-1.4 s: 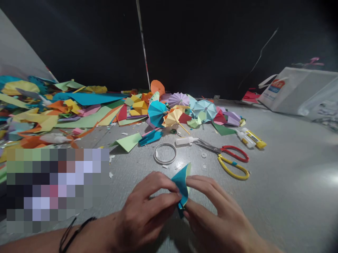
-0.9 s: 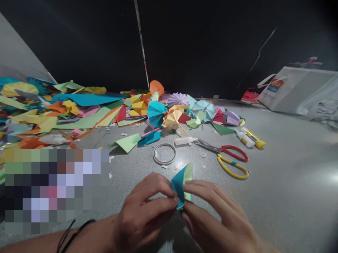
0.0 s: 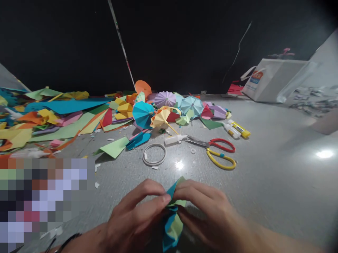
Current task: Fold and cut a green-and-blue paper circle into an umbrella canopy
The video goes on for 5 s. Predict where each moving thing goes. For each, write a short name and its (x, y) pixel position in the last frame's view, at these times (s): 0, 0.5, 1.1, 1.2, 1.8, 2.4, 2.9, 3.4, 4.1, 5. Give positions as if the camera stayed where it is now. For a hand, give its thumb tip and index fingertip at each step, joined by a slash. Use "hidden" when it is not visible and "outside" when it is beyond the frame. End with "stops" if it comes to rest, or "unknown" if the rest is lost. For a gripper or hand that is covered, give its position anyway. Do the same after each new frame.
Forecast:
green-and-blue pleated paper circle: (174, 211) (178, 209) (177, 206) (177, 204) (172, 212) (174, 213) (176, 212) (178, 214) (177, 220) (176, 199)
left hand: (162, 211)/(172, 204) (162, 213)/(165, 219) (163, 208)/(164, 215) (162, 204)/(166, 210) (155, 200)/(164, 210) (155, 210)/(163, 193) (159, 209)/(170, 206) (162, 206)/(171, 212) (165, 206)/(168, 221) (161, 207)/(168, 198)
right hand: (178, 208)/(170, 207) (178, 204)/(172, 204) (178, 204)/(170, 202) (179, 204)/(170, 201) (174, 205)/(167, 201) (175, 204)/(172, 204) (176, 202)/(173, 204) (176, 206)/(173, 205) (175, 213)/(171, 213) (180, 204)/(177, 207)

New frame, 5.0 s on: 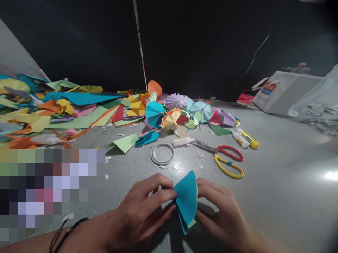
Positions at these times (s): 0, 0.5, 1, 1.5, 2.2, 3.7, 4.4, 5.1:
green-and-blue pleated paper circle: (186, 200) (182, 205) (181, 215) (186, 216) (185, 218) (182, 215) (186, 204) (185, 196)
left hand: (171, 206)/(179, 198) (165, 205)/(178, 204) (169, 208)/(182, 208) (167, 209)/(183, 213) (169, 203)/(176, 213) (168, 204)/(180, 211) (168, 195)/(178, 185) (164, 191)/(178, 188)
right hand: (190, 206)/(187, 208) (188, 205)/(184, 206) (184, 207)/(181, 210) (187, 205)/(184, 212) (188, 204)/(185, 214) (194, 210)/(186, 212) (204, 188)/(203, 188) (196, 193)/(188, 189)

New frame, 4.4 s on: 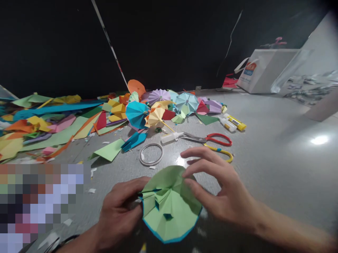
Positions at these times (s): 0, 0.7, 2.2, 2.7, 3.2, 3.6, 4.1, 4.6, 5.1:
green-and-blue pleated paper circle: (171, 203) (173, 194) (174, 191) (174, 206) (174, 214) (172, 215) (172, 219) (171, 220) (170, 221)
left hand: (155, 197)/(162, 185) (151, 193)/(163, 188) (146, 190)/(162, 182) (157, 208)/(168, 202) (163, 208)/(173, 205) (159, 210)/(169, 206) (159, 211)/(171, 208) (160, 215)/(169, 217) (162, 217)/(170, 218)
right hand: (188, 183)/(185, 183) (184, 188)/(175, 186) (184, 182)/(178, 179) (182, 191)/(179, 199) (185, 196)/(175, 202) (183, 196)/(175, 201) (179, 200)/(171, 200) (179, 200)/(169, 197) (177, 203)/(169, 200)

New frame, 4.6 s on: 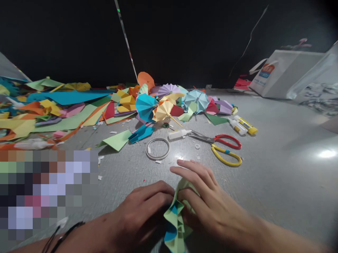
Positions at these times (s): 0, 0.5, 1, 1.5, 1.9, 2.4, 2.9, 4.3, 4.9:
green-and-blue pleated paper circle: (177, 216) (176, 217) (177, 207) (176, 216) (177, 216) (177, 212) (175, 215) (179, 212) (186, 213)
left hand: (166, 210)/(176, 212) (169, 211)/(177, 214) (171, 200)/(169, 203) (171, 205)/(181, 199) (168, 208)/(181, 200) (166, 204)/(169, 211) (165, 208)/(174, 214) (176, 216)/(170, 203) (175, 204)/(174, 204)
right hand: (186, 197)/(175, 193) (184, 200)/(176, 196) (197, 194)/(189, 195) (191, 212)/(180, 209) (192, 212)/(182, 210) (197, 196)/(186, 196) (185, 203)/(180, 204) (202, 165)/(200, 165) (185, 187)/(187, 191)

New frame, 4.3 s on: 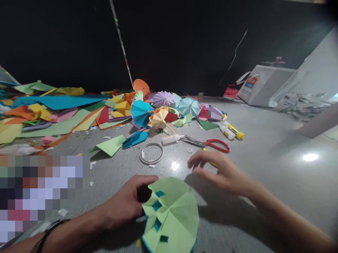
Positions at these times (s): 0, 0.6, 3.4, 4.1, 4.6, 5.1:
green-and-blue pleated paper circle: (171, 213) (177, 214) hidden hidden (136, 206) (143, 219)
scissors with red and yellow handles: (205, 145) (205, 145) (185, 169) (185, 171) (190, 164) (196, 170)
left hand: (167, 217)/(162, 205) (166, 205)/(166, 206) unknown
right hand: (192, 167)/(191, 168) (177, 189)/(179, 193) (193, 175)/(191, 173) (194, 174)/(192, 174) (199, 157)/(194, 164) (202, 163)/(196, 171)

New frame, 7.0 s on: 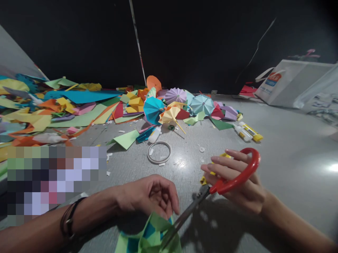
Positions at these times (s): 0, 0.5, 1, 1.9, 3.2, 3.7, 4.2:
green-and-blue pleated paper circle: (151, 238) (169, 212) (179, 201) (185, 204) (185, 207) (196, 207) (193, 206)
scissors with red and yellow handles: (211, 190) (217, 144) stops
left hand: (166, 228)/(176, 213) (170, 181)/(167, 176) (167, 196)/(177, 191) (174, 205)/(181, 204) (170, 207)/(181, 210) (169, 207)/(185, 194) (170, 213)/(183, 207)
right hand: (209, 178)/(211, 188) (218, 147)/(219, 145) (188, 199)/(188, 196) (193, 202)/(188, 211) (194, 201)/(191, 216) (213, 220)/(196, 217) (198, 201)/(191, 206)

